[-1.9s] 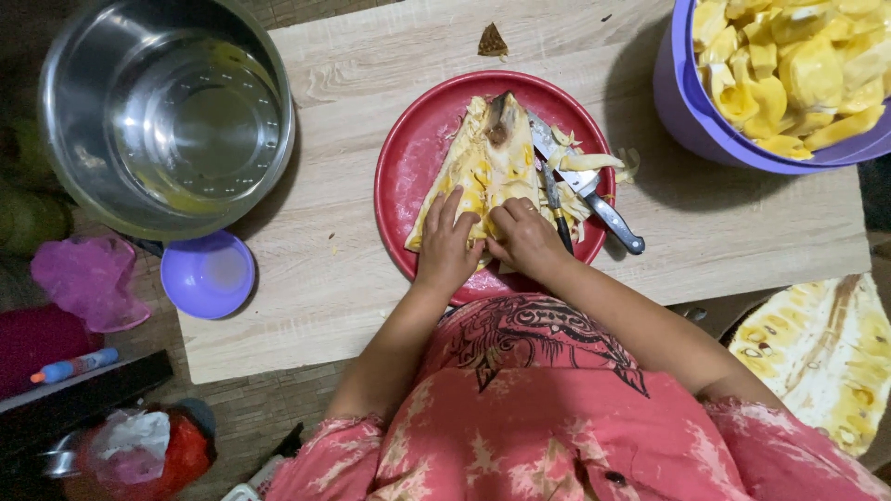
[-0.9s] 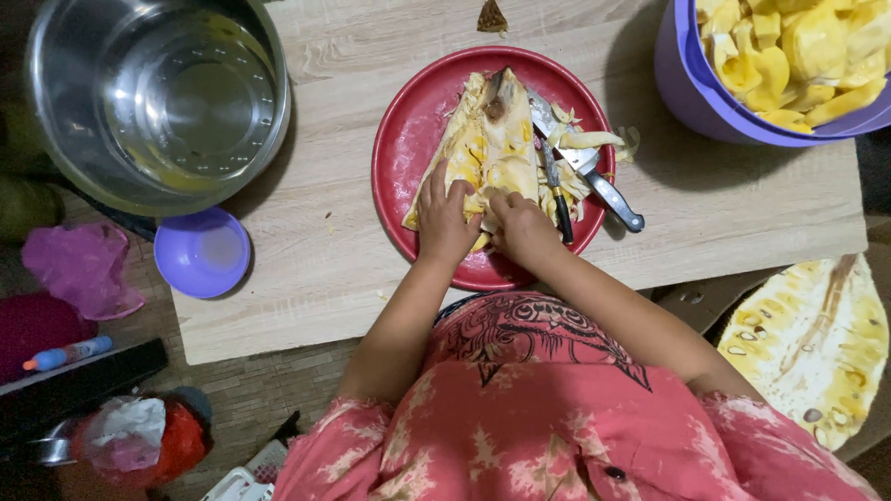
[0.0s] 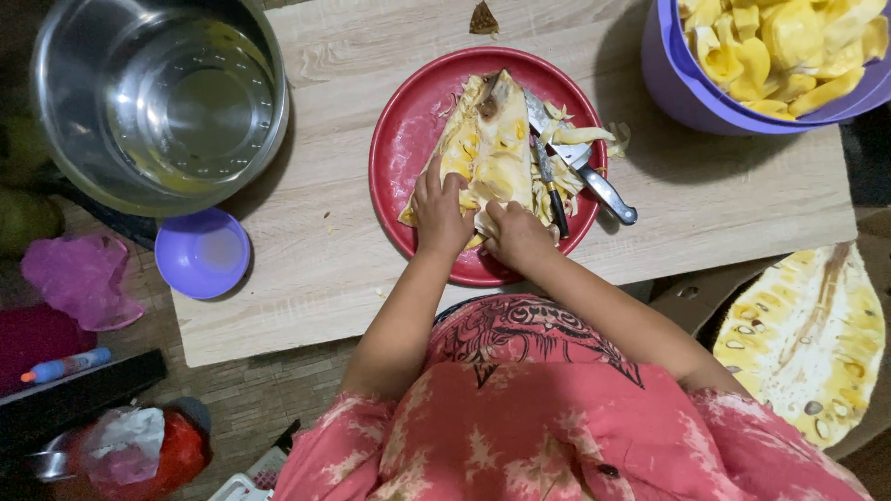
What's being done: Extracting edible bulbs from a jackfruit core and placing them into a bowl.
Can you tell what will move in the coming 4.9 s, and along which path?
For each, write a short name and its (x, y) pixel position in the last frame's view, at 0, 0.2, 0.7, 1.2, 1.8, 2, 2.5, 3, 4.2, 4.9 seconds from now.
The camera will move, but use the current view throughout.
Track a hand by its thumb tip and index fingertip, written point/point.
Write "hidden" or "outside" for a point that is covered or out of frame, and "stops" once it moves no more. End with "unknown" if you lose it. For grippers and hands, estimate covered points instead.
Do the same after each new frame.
yellow jackfruit bulb: (487, 220) (498, 238) (529, 197) (497, 194) (457, 178) (455, 176) (460, 184) (467, 180) (470, 184) (491, 210)
left hand: (473, 211)/(461, 190) (473, 210)/(464, 189) (534, 217)/(515, 171) (488, 202)/(488, 183) (451, 176)/(460, 155) (460, 183)/(452, 151) (464, 185)/(453, 160) (467, 190)/(453, 153) (492, 200)/(475, 172) (504, 223)/(501, 187)
right hand: (493, 244)/(492, 217) (498, 252)/(505, 232) (547, 189)/(567, 186) (509, 225)/(506, 208) (542, 170)/(550, 161) (517, 177)/(519, 160) (509, 166)/(508, 166) (495, 185)/(491, 170) (497, 187)/(491, 178) (529, 133)/(529, 130)

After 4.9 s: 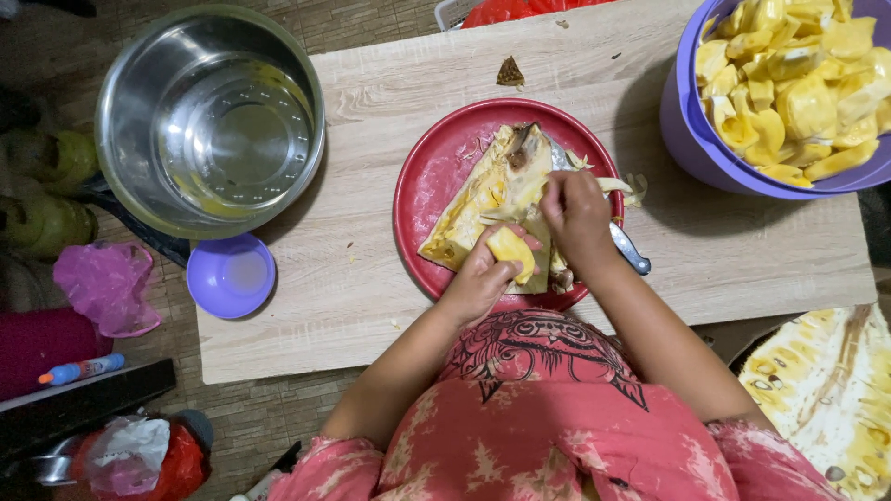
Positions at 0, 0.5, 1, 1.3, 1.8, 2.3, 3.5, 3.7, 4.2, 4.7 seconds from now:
yellow jackfruit bulb: (511, 253) (482, 230) (495, 224) (495, 231) (490, 225) (456, 229) (477, 240) (481, 223) (830, 93) (868, 114)
left hand: (523, 267)/(522, 232) (481, 247)/(472, 200) (507, 237)/(490, 204) (509, 246)/(502, 216) (496, 236)/(482, 209) (440, 212)/(459, 199) (486, 258)/(490, 216) (482, 210)/(477, 202) (509, 246)/(521, 229) (496, 224)/(518, 199)
right hand: (551, 183)/(550, 180) (505, 240)/(509, 216) (528, 228)/(522, 212) (513, 235)/(510, 229) (545, 210)/(545, 212) (555, 224)/(543, 213) (566, 193)/(564, 167) (520, 232)/(525, 189) (805, 95)/(865, 56) (541, 231)/(543, 224)

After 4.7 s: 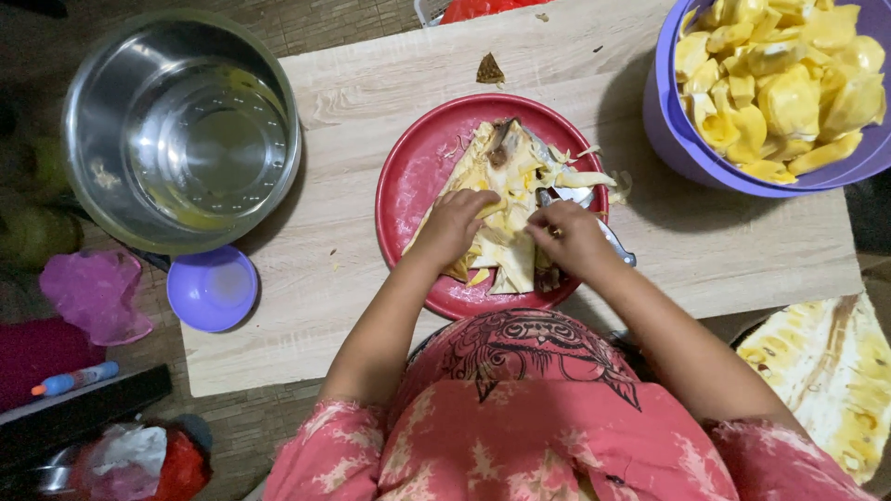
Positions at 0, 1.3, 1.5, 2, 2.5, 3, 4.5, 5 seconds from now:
yellow jackfruit bulb: hidden hidden hidden hidden (533, 265) (539, 227) (514, 264) (494, 242)
left hand: (480, 224)/(500, 198) (472, 233)/(478, 207) (473, 233)/(478, 207) (472, 231)/(477, 205) (470, 231)/(476, 205) (552, 257)/(539, 197) (520, 285)/(517, 237) (500, 261)/(490, 217)
right hand: (525, 230)/(527, 222) (494, 259)/(505, 242) (527, 275)/(519, 256) (500, 246)/(497, 234) (537, 287)/(537, 263) (560, 215)/(573, 231) (579, 208)/(578, 210) (512, 256)/(511, 246)

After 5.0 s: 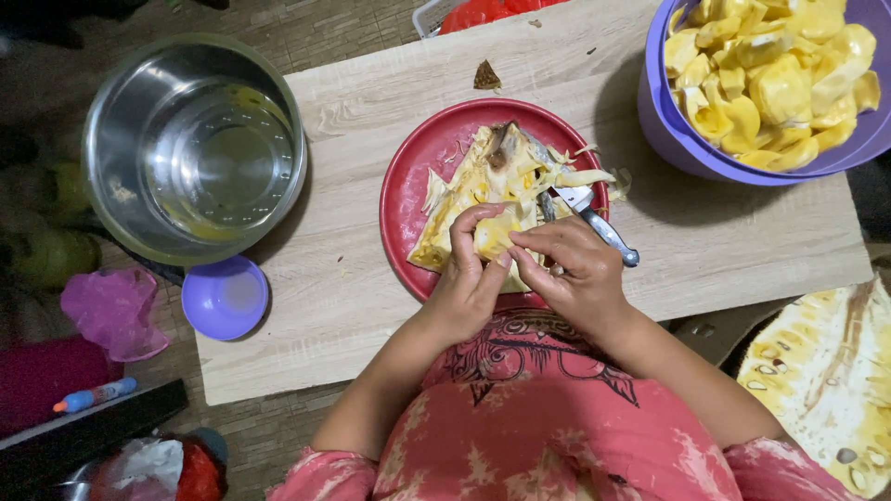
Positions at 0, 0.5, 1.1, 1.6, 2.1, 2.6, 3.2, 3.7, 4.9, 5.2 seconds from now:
yellow jackfruit bulb: (496, 237) (499, 242) (486, 241) (475, 236) (489, 240) (493, 252) (468, 240) (471, 246) (473, 248) (456, 228)
left hand: (501, 255)/(491, 212) (505, 260)/(499, 220) (481, 260)/(478, 218) (487, 246)/(462, 211) (496, 254)/(477, 220) (496, 267)/(482, 222) (478, 254)/(455, 217) (482, 261)/(462, 221) (479, 238)/(493, 228) (429, 197)/(467, 200)
right hand: (514, 250)/(512, 240) (523, 245)/(520, 238) (563, 191)/(567, 192) (510, 245)/(509, 224) (503, 248)/(506, 212) (538, 199)/(533, 211) (501, 254)/(501, 240) (499, 255)/(503, 216) (538, 135)/(537, 130) (487, 233)/(485, 194)

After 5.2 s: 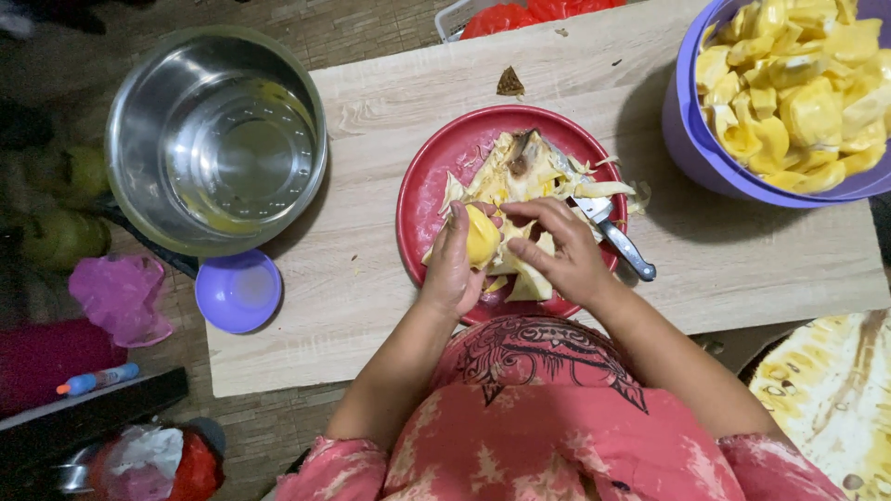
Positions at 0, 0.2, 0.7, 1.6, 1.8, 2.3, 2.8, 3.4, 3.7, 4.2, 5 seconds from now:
jackfruit wedge with core: (511, 185) (511, 185) (511, 185) (511, 185) (511, 185) (511, 185) (515, 209) (503, 204) (500, 200) (507, 212) (501, 215)
yellow jackfruit bulb: (479, 235) (494, 243) (466, 227) (499, 232) (517, 238) (567, 246) (872, 115) hidden hidden hidden hidden
small black-handled knife: (569, 228) (569, 228) (569, 228) (569, 228) (569, 228) (569, 228) (569, 228) (569, 228) (569, 228) (564, 245) (545, 251)
left hand: (453, 203)/(489, 208) (490, 205)/(508, 202) (434, 191)/(469, 196) (522, 238)/(513, 205) (524, 258)/(509, 189) (576, 292)/(535, 191) (475, 232)/(472, 209) (478, 281)/(459, 227) (473, 279)/(455, 226) (485, 278)/(451, 227) (488, 272)/(444, 236)
right hand: (509, 241)/(508, 203) (508, 233)/(507, 219) (524, 248)/(514, 252) (540, 227)/(542, 208) (525, 255)/(534, 206) (562, 251)/(561, 235) (818, 136)/(849, 127) (481, 267)/(483, 251) (492, 251)/(493, 241) (575, 269)/(584, 258) (582, 266)/(591, 252)

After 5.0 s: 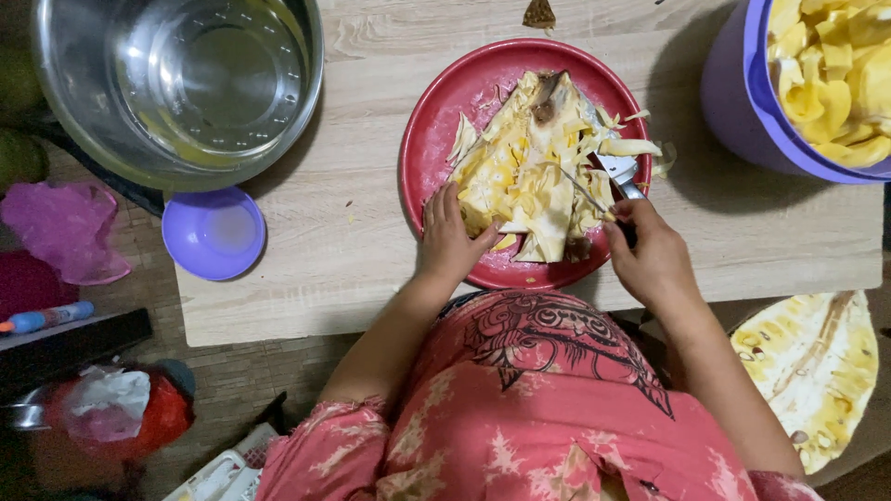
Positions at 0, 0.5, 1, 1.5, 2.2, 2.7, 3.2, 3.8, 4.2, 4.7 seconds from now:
jackfruit wedge with core: (526, 164) (523, 160) (521, 158) (519, 154) (521, 151) (520, 151) (519, 149) (518, 145) (517, 143) (519, 154)
small black-handled knife: (601, 209) (514, 223) (494, 233) (480, 222) (486, 224) (502, 231) (505, 216) (513, 199) (498, 178) (591, 131)
left hand: (500, 227)/(455, 184) (489, 230)/(454, 186) (487, 236)/(455, 182) (483, 234)/(454, 185) (484, 233)/(453, 193) (489, 233)/(455, 187) stops
right hand: (607, 227)/(615, 211) (519, 235)/(526, 222) (515, 254)/(512, 248) (495, 235)/(496, 240) (498, 227)/(497, 231) (510, 231)/(512, 238) (513, 221)/(513, 226) (524, 209)/(525, 219) (503, 188)/(511, 198) (600, 153)/(604, 161)

